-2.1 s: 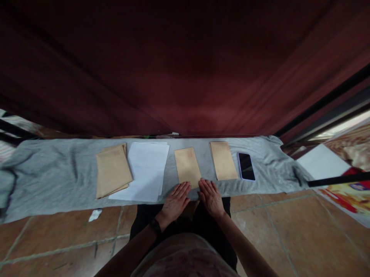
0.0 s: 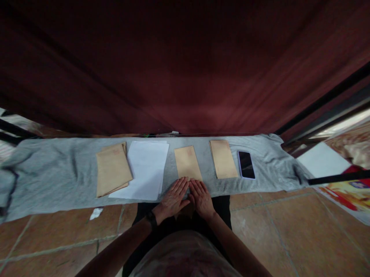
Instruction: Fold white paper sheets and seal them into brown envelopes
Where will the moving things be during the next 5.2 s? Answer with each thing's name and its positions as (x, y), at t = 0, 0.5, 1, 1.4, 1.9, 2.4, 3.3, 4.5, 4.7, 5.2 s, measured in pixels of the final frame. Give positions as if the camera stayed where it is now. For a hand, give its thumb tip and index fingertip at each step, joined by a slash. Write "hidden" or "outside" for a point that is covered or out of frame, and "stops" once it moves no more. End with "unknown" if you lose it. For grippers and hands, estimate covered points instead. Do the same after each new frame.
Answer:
left hand: (190, 201)/(190, 184) (186, 202)/(187, 186) (186, 202)/(187, 186) (186, 201)/(189, 188) (184, 191)/(185, 182) (192, 180)/(188, 169) (188, 182)/(182, 170) (192, 156)/(193, 147) (193, 156)/(195, 149) (196, 173)/(200, 164)
right hand: (191, 195)/(189, 183) (200, 191)/(201, 179) (189, 198)/(187, 185) (191, 192)/(191, 178) (193, 191)/(194, 178) (196, 184)/(196, 174) (192, 183)/(188, 186) (195, 194)/(192, 183) stops

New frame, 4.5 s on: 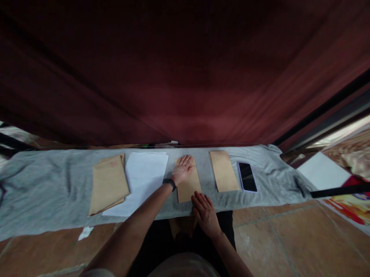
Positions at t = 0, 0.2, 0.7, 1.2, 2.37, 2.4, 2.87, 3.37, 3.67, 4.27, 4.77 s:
brown envelope: (188, 181) (188, 181) (188, 181) (188, 181) (188, 181) (188, 181) (188, 181) (190, 177) (195, 177) (224, 171) (223, 171)
left hand: (192, 168)/(193, 159) (193, 168)/(195, 160) (197, 187)/(200, 177) (197, 205)/(203, 193) (192, 227)/(196, 208) (191, 227)/(196, 207) (183, 222)/(189, 206) (186, 216)/(190, 203) stops
right hand: (196, 210)/(192, 197) (196, 210)/(192, 197) (197, 211)/(193, 199) (201, 210)/(197, 203) (197, 208)/(193, 195) (197, 208)/(194, 195) (204, 205)/(201, 195) (201, 193)/(200, 189) (208, 191)/(206, 185) (237, 185)/(236, 181) (239, 185)/(239, 182)

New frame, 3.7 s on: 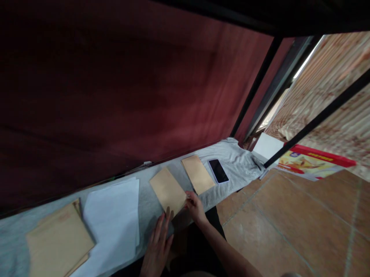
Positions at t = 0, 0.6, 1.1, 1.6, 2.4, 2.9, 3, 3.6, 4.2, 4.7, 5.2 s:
brown envelope: (169, 192) (197, 174) stops
white paper sheet: (111, 225) (111, 225) (111, 225) (111, 225) (114, 223) (114, 225) (114, 223) (162, 202) (165, 198) stops
left hand: (167, 237)/(170, 220) (170, 237)/(172, 221) (171, 237)/(172, 221) (154, 234)/(148, 218) (137, 257)/(129, 238) (129, 248)/(132, 232) (135, 241)/(137, 226) (181, 219)/(184, 205) (164, 222)/(164, 210) (170, 209)/(170, 197) (167, 206)/(159, 196)
right hand: (188, 200)/(184, 194) (211, 183)/(210, 179) (213, 182)/(213, 179) (192, 201)/(187, 194) (185, 208)/(182, 199) (186, 207)/(182, 199) (186, 207)/(182, 199) (188, 198)/(185, 196) (189, 194)/(185, 189) (176, 205)/(172, 195) (177, 204)/(177, 191)

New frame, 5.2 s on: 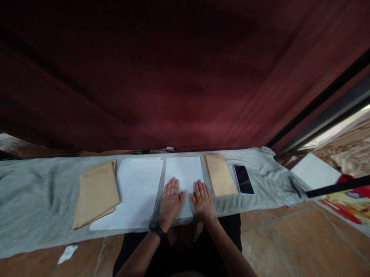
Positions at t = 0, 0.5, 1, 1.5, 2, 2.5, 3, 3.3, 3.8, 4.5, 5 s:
left hand: (183, 193)/(178, 181) (184, 200)/(183, 186) (181, 205)/(177, 191) (188, 192)/(186, 179) (185, 176)/(184, 166) (182, 170)/(180, 161) (179, 175)/(177, 165) (181, 189)/(178, 177) (181, 210)/(179, 196) (178, 219)/(182, 205) (173, 217)/(180, 207)
right hand: (193, 196)/(196, 184) (194, 199)/(197, 186) (190, 203)/(193, 190) (194, 206)/(198, 191) (192, 193)/(193, 181) (187, 168)/(189, 160) (191, 165)/(195, 158) (186, 184)/(188, 173) (194, 203)/(197, 190) (197, 218)/(196, 203) (201, 217)/(196, 205)

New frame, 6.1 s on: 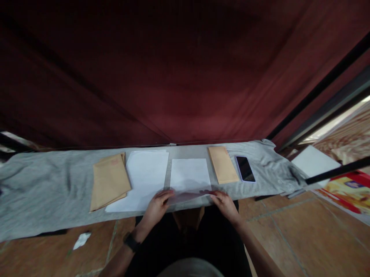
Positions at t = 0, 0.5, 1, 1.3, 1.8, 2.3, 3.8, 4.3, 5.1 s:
white paper sheet: (190, 182) (198, 152) (195, 163) (190, 175) stops
left hand: (169, 202)/(175, 198) (173, 168)/(171, 165) (174, 169)/(173, 171) (175, 177)/(173, 181) (172, 178)/(173, 175) (180, 184)/(178, 175) (184, 176)/(179, 167) (183, 176)/(179, 166) (183, 162)/(183, 154)
right hand: (211, 198)/(206, 195) (227, 153)/(225, 158) (217, 139)/(215, 140) (204, 165)/(207, 153) (199, 190)/(198, 180) (198, 195)/(196, 184) (199, 194)/(198, 183) (191, 171)/(191, 162) (186, 158)/(186, 153)

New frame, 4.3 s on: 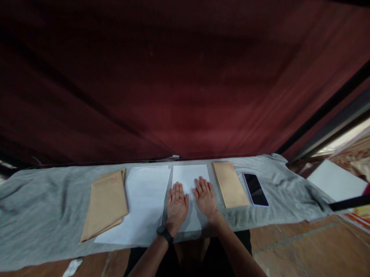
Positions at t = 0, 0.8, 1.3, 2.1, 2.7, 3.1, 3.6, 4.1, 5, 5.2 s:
white paper sheet: (191, 195) (191, 195) (191, 195) (191, 195) (191, 195) (191, 195) (191, 195) (193, 202) (193, 192) (193, 190)
left hand: (186, 197)/(182, 184) (186, 179)/(186, 170) (187, 179)/(184, 169) (190, 214)/(186, 199) (182, 235)/(184, 217) (181, 232)/(186, 218) (182, 235)/(186, 221) (175, 233)/(180, 233) (175, 203)/(171, 209) (175, 196)/(170, 204)
right hand: (195, 191)/(195, 180) (189, 176)/(189, 169) (198, 181)/(201, 172) (202, 201)/(205, 189) (214, 231)/(214, 214) (214, 230)/(210, 214) (219, 223)/(212, 220) (219, 231)/(213, 225) (215, 200)/(214, 204) (213, 195)/(212, 197)

